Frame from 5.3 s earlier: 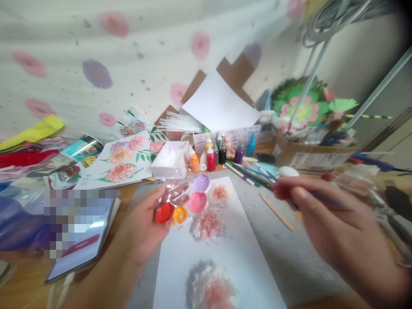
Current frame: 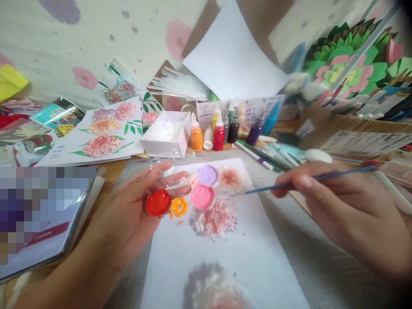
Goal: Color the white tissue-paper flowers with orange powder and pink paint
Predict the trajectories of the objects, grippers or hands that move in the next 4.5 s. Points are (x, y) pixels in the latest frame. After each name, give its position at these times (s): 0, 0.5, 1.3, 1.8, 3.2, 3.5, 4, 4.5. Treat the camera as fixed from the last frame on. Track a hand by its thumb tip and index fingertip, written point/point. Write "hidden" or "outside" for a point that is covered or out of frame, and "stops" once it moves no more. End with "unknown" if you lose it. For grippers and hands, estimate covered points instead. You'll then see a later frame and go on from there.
thin blue paintbrush: (309, 179) (301, 183) (298, 182) (277, 184) (292, 182) (287, 184) (280, 185) (300, 184)
right hand: (288, 176)/(281, 189) (280, 180)/(272, 189) (274, 178)/(268, 192) (264, 180)/(260, 193) (276, 177)/(272, 197) (273, 180)/(268, 196) (273, 180)/(267, 193) (284, 179)/(284, 203)

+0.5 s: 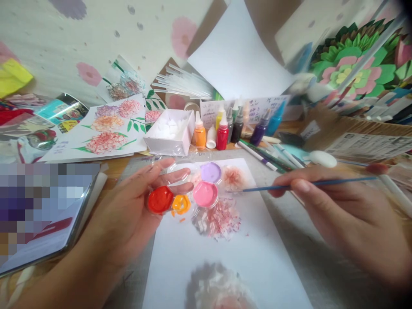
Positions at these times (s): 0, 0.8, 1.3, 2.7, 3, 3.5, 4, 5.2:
thin blue paintbrush: (309, 184) (305, 183) (283, 184) (299, 183) (293, 184) (286, 186) (307, 185) (296, 192)
right hand: (287, 180)/(278, 189) (280, 179)/(273, 192) (270, 180)/(265, 193) (283, 178)/(277, 197) (279, 180)/(273, 196) (280, 180)/(272, 194) (292, 180)/(290, 203) (289, 184)/(286, 204)

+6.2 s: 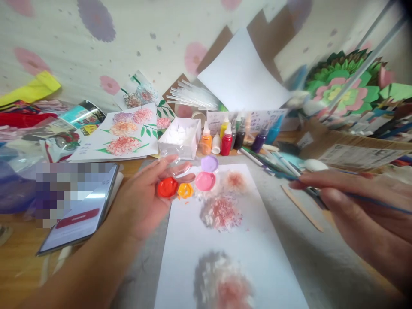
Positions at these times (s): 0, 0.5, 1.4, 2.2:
clear plastic paint palette: (188, 175) (231, 260) outside outside
thin blue paintbrush: (344, 192) outside hidden hidden
white sheet with tissue-paper flowers: (223, 233) (223, 233) (223, 233) (202, 264)
left hand: (167, 162)/(175, 156) (207, 212)/(222, 211) outside (111, 280)/(105, 273)
right hand: (312, 193)/(297, 187) outside/(340, 220) outside/(406, 255) outside

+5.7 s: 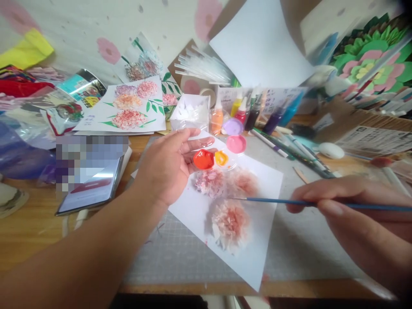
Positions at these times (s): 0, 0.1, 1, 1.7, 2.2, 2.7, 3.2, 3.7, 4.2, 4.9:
thin blue paintbrush: hidden hidden (277, 197) (274, 196) (268, 197) (271, 197) (274, 207) (278, 216) (266, 217) (267, 217)

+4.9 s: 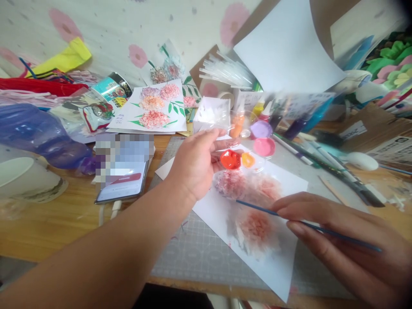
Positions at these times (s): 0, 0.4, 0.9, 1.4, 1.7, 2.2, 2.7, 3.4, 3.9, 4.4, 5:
clear plastic paint palette: (245, 142) (245, 142) (246, 141) (248, 155) (251, 160) (250, 158) (238, 144) stops
thin blue paintbrush: (304, 224) (303, 222) (309, 220) outside outside outside (371, 213) (300, 213) (303, 221) (314, 220) (315, 215)
left hand: (221, 131)/(225, 132) (219, 130)/(226, 131) (222, 131)/(225, 132) (230, 138)/(231, 139) (237, 140)/(236, 143) (233, 140)/(235, 142) (218, 130)/(221, 132) stops
right hand: (294, 226)/(277, 221) (292, 225)/(276, 218) (301, 227)/(284, 221) outside/(410, 190) outside/(405, 176) (400, 193)/(380, 189) (351, 208)/(335, 205) (291, 213)/(283, 212) (294, 215)/(281, 217) (303, 219)/(288, 216) (308, 214)/(293, 213)

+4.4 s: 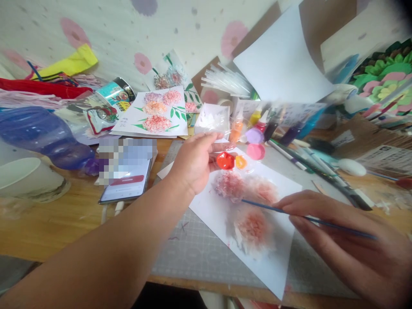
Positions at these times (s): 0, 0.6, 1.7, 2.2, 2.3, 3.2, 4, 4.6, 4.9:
clear plastic paint palette: (239, 146) (239, 147) (242, 157) (234, 147) (232, 145) (234, 145) (234, 145) (236, 149) (241, 156)
thin blue paintbrush: (305, 218) (306, 214) outside (391, 205) (339, 204) (310, 206) (301, 199) (375, 191) (357, 186)
left hand: (220, 134)/(223, 135) (220, 135)/(222, 135) (227, 139)/(229, 141) (214, 134)/(218, 136) (210, 132)/(215, 134) (216, 136)/(217, 135) (217, 137)/(218, 136) (218, 135)/(220, 137) (225, 139)/(227, 141)
right hand: (295, 217)/(282, 215) (300, 213)/(287, 212) (406, 187)/(401, 187) (364, 198)/(361, 200) (330, 201)/(321, 203) (300, 205)/(293, 204) (295, 200)/(287, 199) (367, 188)/(360, 186) (341, 185)/(335, 182)

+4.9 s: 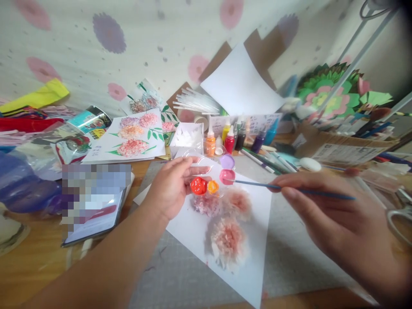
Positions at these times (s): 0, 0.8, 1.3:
clear plastic paint palette: (211, 173) (203, 163) (204, 163)
thin blue paintbrush: (291, 190) (255, 204) (270, 201)
left hand: (194, 159)/(198, 160) (185, 155)/(187, 154) (186, 155)/(187, 154)
right hand: (281, 190)/(277, 188) (253, 208)/(249, 207) (259, 200)/(257, 201)

